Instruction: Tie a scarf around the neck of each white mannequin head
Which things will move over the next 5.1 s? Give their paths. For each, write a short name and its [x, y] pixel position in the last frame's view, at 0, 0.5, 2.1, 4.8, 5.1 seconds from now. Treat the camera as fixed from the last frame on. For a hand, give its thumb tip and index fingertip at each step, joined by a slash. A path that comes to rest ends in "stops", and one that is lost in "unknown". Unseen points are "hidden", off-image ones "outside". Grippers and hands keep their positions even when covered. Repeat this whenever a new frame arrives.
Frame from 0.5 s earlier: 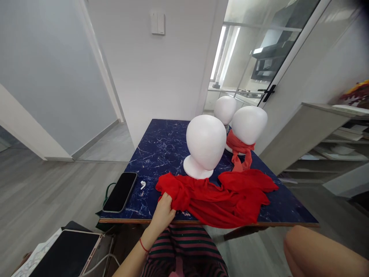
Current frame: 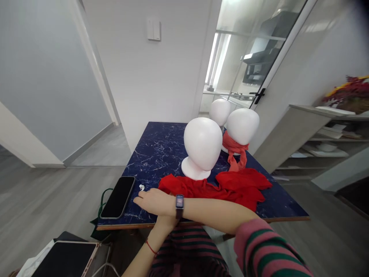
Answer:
bright red scarf: [215, 198] [214, 196] [224, 178] [219, 177] [209, 183]
right hand: [141, 204]/[140, 205] [154, 213]/[151, 200] [235, 149]/[243, 170] [212, 163]/[209, 163] [196, 174]/[191, 175]

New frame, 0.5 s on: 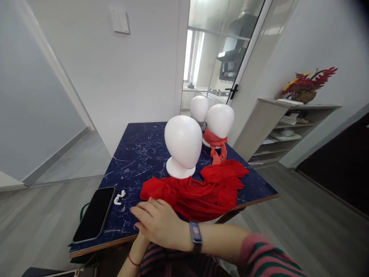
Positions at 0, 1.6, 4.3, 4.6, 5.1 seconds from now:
bright red scarf: [199, 194] [203, 178] [202, 174] [193, 181] [184, 194]
left hand: [160, 203]/[164, 199] [180, 193]/[181, 162] [153, 173]/[156, 170] [163, 176]/[169, 174] unknown
right hand: [136, 226]/[131, 212] [210, 147]/[219, 167] [195, 161]/[192, 162] [180, 175]/[176, 177] [177, 185]/[172, 187]

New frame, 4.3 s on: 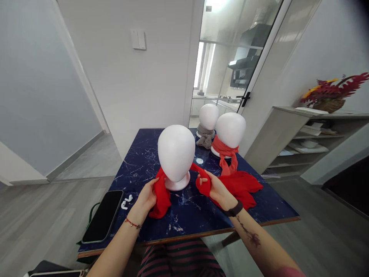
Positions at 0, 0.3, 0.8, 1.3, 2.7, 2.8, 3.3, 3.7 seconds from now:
bright red scarf: [210, 185] [201, 192] [190, 206] [175, 208] [233, 197] [218, 188] [163, 167] [175, 192]
left hand: [160, 179]/[164, 177] [170, 184]/[175, 182] unknown
right hand: [203, 170]/[200, 171] [187, 184]/[182, 185] [184, 195]/[179, 196] [161, 198]/[154, 200] unknown

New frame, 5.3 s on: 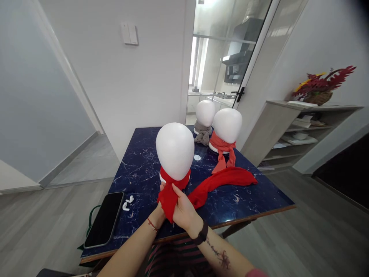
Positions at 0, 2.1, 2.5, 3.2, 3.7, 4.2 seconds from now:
bright red scarf: [175, 192] [216, 202] [181, 164] [173, 191] [176, 191] [178, 199]
left hand: [173, 183]/[170, 178] [175, 181]/[178, 183] [175, 181]/[178, 187] [168, 179]/[177, 182] [174, 181]/[178, 185] [173, 181]/[181, 183]

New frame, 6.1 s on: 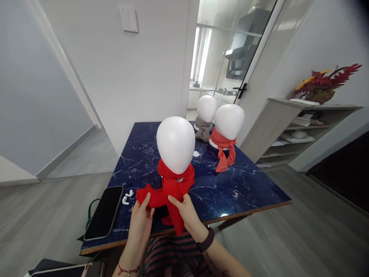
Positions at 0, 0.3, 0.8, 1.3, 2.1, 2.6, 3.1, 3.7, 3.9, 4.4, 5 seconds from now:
bright red scarf: [173, 192] [174, 191] [178, 189] [182, 186] [175, 184] [177, 178] [176, 189] stops
left hand: [151, 194]/[148, 189] [142, 194]/[139, 191] [175, 186]/[179, 182] [175, 187]/[178, 190] [161, 189]/[161, 183] [136, 182]/[141, 177] [174, 205]/[179, 207] [168, 185]/[166, 183] [165, 179]/[163, 176] [162, 180]/[161, 170] [161, 172]/[161, 166]
right hand: [170, 195]/[171, 188] [173, 193]/[175, 182] [174, 194]/[175, 185] [178, 189]/[182, 178] [175, 189]/[177, 185] [188, 177]/[195, 174] [176, 197]/[175, 198] [189, 178]/[193, 170] [190, 167]/[192, 162] [189, 162]/[187, 162] [188, 160]/[186, 159]

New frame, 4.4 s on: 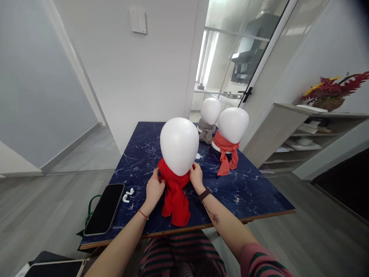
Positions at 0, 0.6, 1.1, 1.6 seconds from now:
left hand: [163, 180]/[162, 170] [162, 172]/[163, 166] [156, 171]/[159, 164] [162, 173]/[165, 168]
right hand: [191, 163]/[188, 163] [190, 162]/[187, 160] [201, 161]/[198, 157] [193, 168]/[189, 166]

